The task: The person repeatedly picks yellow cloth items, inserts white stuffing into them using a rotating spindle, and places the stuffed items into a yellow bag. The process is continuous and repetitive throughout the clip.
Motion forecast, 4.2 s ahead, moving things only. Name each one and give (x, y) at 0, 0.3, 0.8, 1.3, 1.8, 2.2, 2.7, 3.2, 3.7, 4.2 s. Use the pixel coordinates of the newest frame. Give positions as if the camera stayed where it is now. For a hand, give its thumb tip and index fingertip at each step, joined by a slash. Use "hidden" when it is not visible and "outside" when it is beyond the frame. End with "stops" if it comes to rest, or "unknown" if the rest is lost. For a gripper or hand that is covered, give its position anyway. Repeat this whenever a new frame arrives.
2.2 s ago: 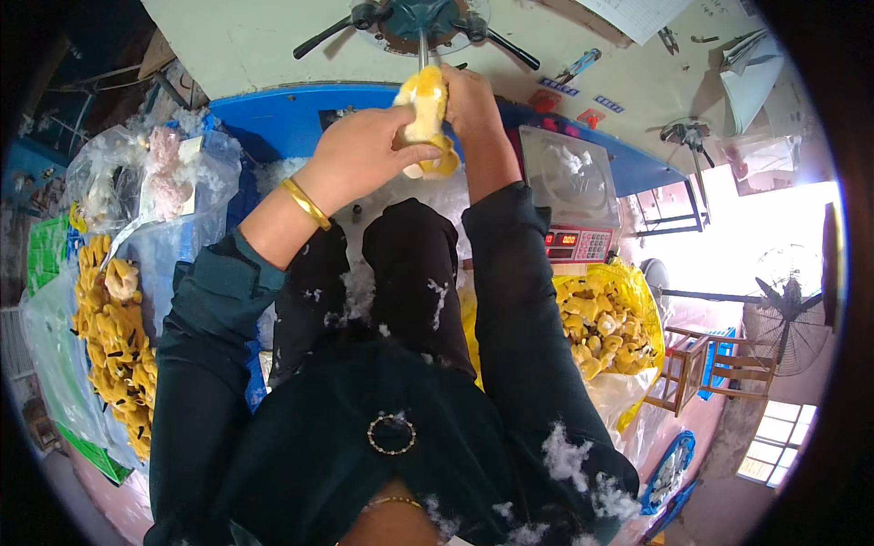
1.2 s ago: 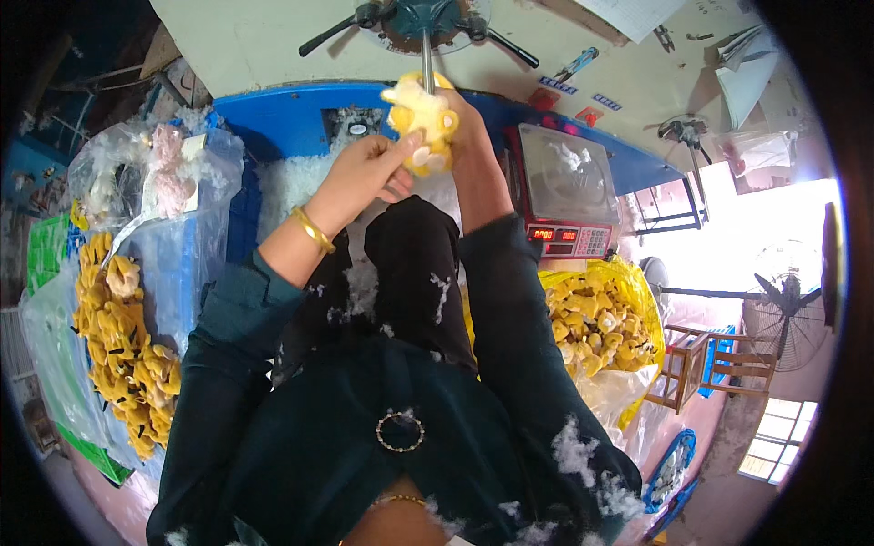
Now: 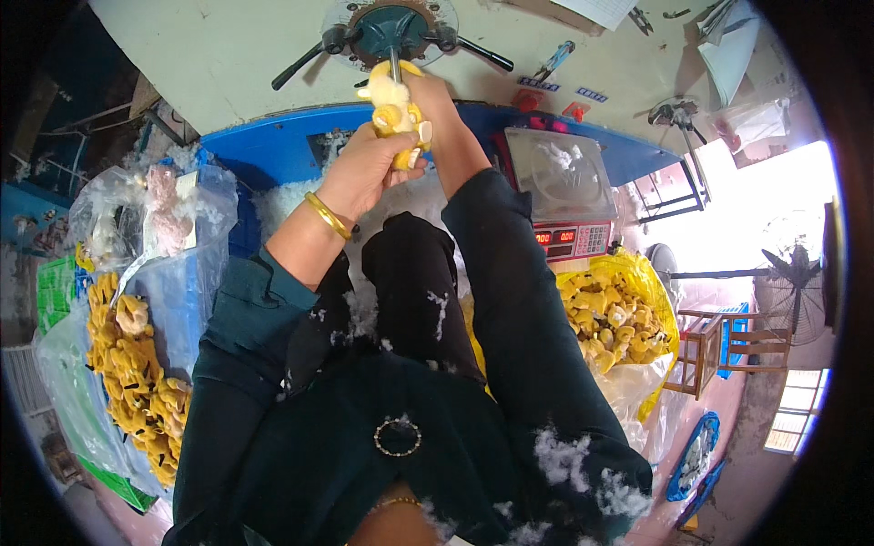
yellow plush toy: (396, 112) (390, 151) (386, 144) (388, 127) (396, 137) (401, 123) (392, 131) (394, 166) (490, 228) hidden
left hand: (416, 134)/(418, 128) (396, 176)/(404, 172) (367, 155)/(375, 148) (377, 137)/(382, 120) (402, 132)/(416, 135) (412, 117)/(420, 121) (398, 113)/(411, 123) (410, 146)/(422, 160) (362, 229)/(367, 230) (156, 298)/(150, 312)
right hand: (396, 69)/(388, 72) (410, 99)/(392, 108) (421, 103)/(405, 106) (420, 94)/(405, 98) (380, 97)/(364, 100) (395, 76)/(375, 85) (388, 84)/(367, 92) (399, 111)/(380, 119) (484, 210)/(485, 186) (589, 259)/(594, 255)

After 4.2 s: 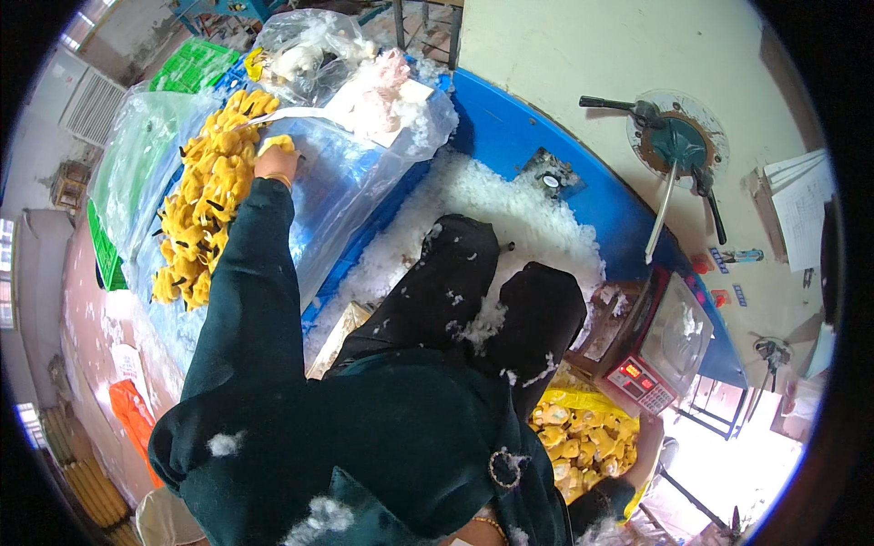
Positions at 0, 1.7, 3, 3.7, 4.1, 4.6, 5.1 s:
yellow plush toy: (277, 147) (667, 260) (652, 265) (659, 258) (650, 250) (644, 256) (645, 286)
left hand: (298, 149)/(280, 154) (638, 211)/(638, 201) (647, 243)/(635, 225) (651, 238)/(614, 234) (638, 267)/(609, 243) (611, 265)/(612, 236) (608, 294)/(617, 259)
right hand: (641, 413)/(645, 413) (630, 251)/(638, 259) (636, 263)/(642, 249) (606, 255)/(629, 267) (666, 212)/(647, 212) (656, 233)/(632, 229) (629, 266)/(622, 256)

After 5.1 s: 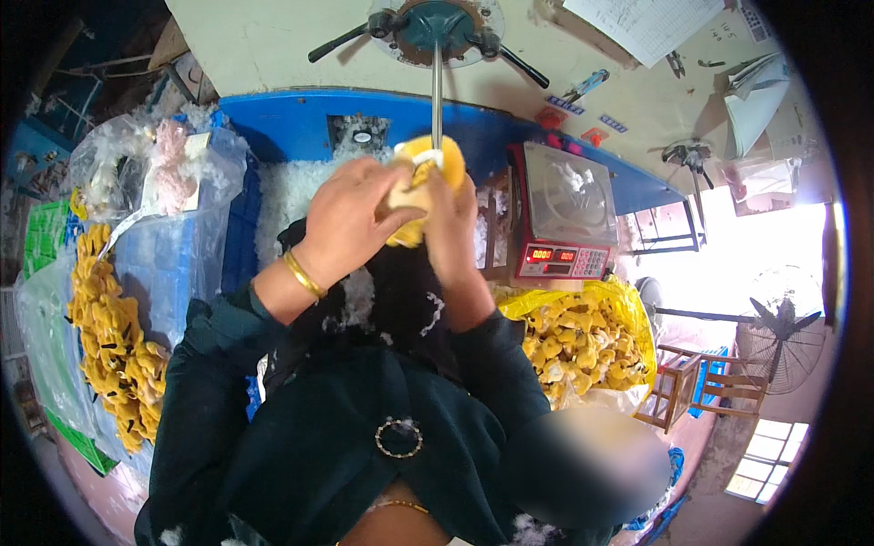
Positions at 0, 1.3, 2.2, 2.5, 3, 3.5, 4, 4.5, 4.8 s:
yellow plush toy: (423, 184) (425, 102) (411, 132) (415, 119) (427, 119) (421, 121) (421, 141) (419, 167) (441, 188)
left hand: (421, 211)/(406, 174) (438, 126)/(443, 125) (407, 137)/(411, 130) (406, 121)/(410, 113) (434, 115)/(439, 117) (435, 108)/(439, 111) (433, 126)/(436, 130) (439, 152)/(439, 153) (403, 180)/(418, 202)
right hand: (434, 169)/(430, 163) (427, 60)/(416, 68) (448, 102)/(430, 105) (451, 96)/(435, 97) (419, 82)/(407, 87) (417, 81)/(408, 82) (425, 98)/(404, 101) (427, 117)/(405, 117) (488, 158)/(472, 164)

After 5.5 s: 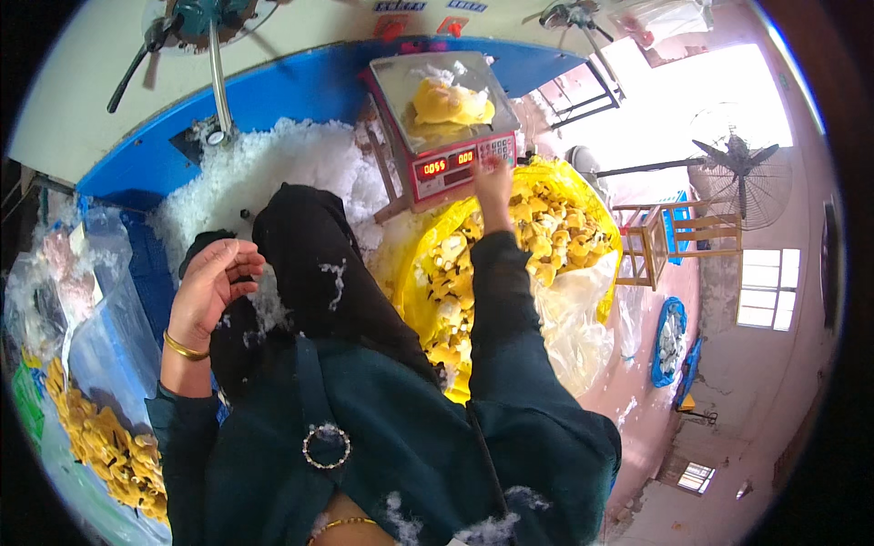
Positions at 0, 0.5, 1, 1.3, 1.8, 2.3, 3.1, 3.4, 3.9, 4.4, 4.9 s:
yellow plush toy: (451, 104) (411, 120) (315, 154) (225, 67) (263, 62) hidden hidden hidden hidden hidden hidden
yellow plush toy: hidden hidden hidden hidden hidden (111, 460) (216, 278) (239, 279) (237, 148) (227, 107) (272, 110)
left hand: (229, 242)/(250, 248) (224, 266)/(238, 269) (245, 258)/(258, 252) (236, 255)/(249, 251) (230, 268)/(239, 269) (120, 447)/(113, 450) (173, 261)/(172, 259) (229, 273)/(228, 262) (226, 173)/(218, 164) (198, 104)/(198, 96) (244, 130)/(238, 112)
right hand: (474, 162)/(488, 159) (443, 140)/(441, 121) (350, 188)/(340, 172) (232, 75)/(239, 75) (274, 77)/(271, 78) (538, 158)/(559, 147) (226, 280)/(216, 265) (243, 261)/(246, 259) (274, 139)/(282, 130) (240, 132)/(253, 126) (304, 100)/(319, 100)

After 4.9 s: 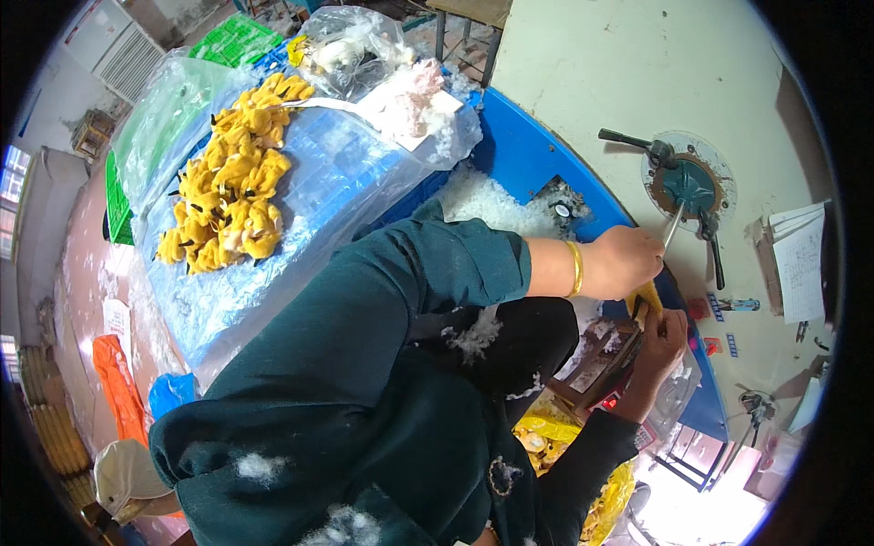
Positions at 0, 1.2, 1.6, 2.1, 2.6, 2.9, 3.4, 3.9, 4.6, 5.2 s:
yellow plush toy: (645, 296) (629, 296) (613, 304) (634, 301) (628, 273) (625, 268) (619, 275) (612, 300) (646, 240) (647, 241)
left hand: (629, 283)/(640, 274) (666, 262)/(662, 252) (655, 274)/(655, 266) (656, 289)/(637, 276) (653, 272)/(620, 262) (635, 285)/(606, 262) (614, 295)/(611, 267) (597, 310)/(607, 279) (626, 262)/(623, 251) (661, 285)/(658, 278)
right hand: (654, 313)/(658, 325) (650, 285)/(642, 305) (642, 280)/(643, 292) (651, 296)/(652, 291) (622, 272)/(632, 287) (655, 263)/(638, 261) (662, 262)/(639, 263) (628, 289)/(625, 282) (660, 220)/(654, 210) (663, 208)/(653, 201)

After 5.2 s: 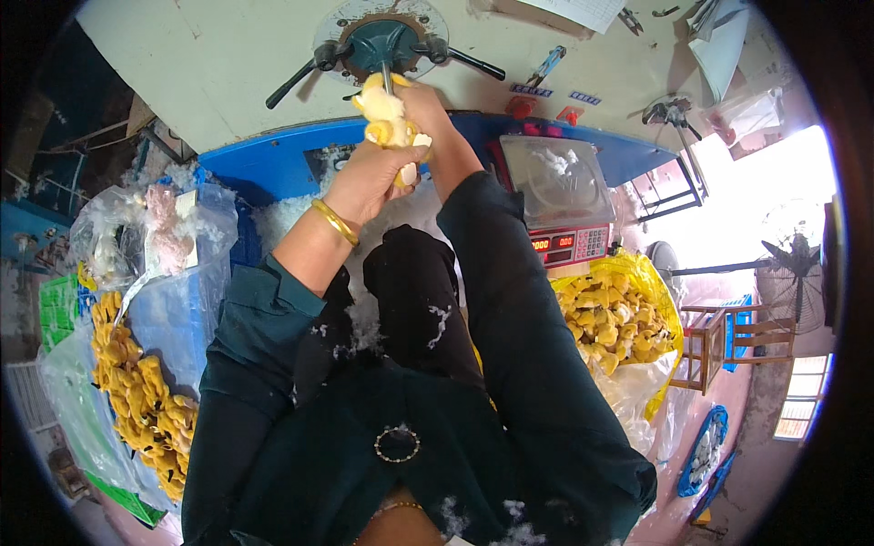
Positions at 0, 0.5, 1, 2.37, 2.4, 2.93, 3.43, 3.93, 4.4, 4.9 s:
yellow plush toy: (389, 123) (382, 129) (382, 136) (394, 187) (396, 184) (393, 183) (398, 177) (543, 192) (559, 191) (560, 213)
left hand: (426, 144)/(421, 141) (396, 143)/(397, 143) (374, 142)/(377, 128) (406, 166)/(416, 171) (405, 165)/(416, 170) (400, 162)/(417, 172) (404, 157)/(422, 176) (351, 237)/(370, 245) (334, 269)/(346, 275) (206, 353)/(210, 351)
right hand: (383, 82)/(374, 86) (396, 85)/(385, 94) (411, 101)/(393, 106) (385, 137)/(376, 138) (385, 137)/(376, 138) (387, 132)/(372, 138) (379, 136)/(369, 140) (569, 178)/(561, 189) (570, 248)/(591, 237) (568, 239)/(572, 229)

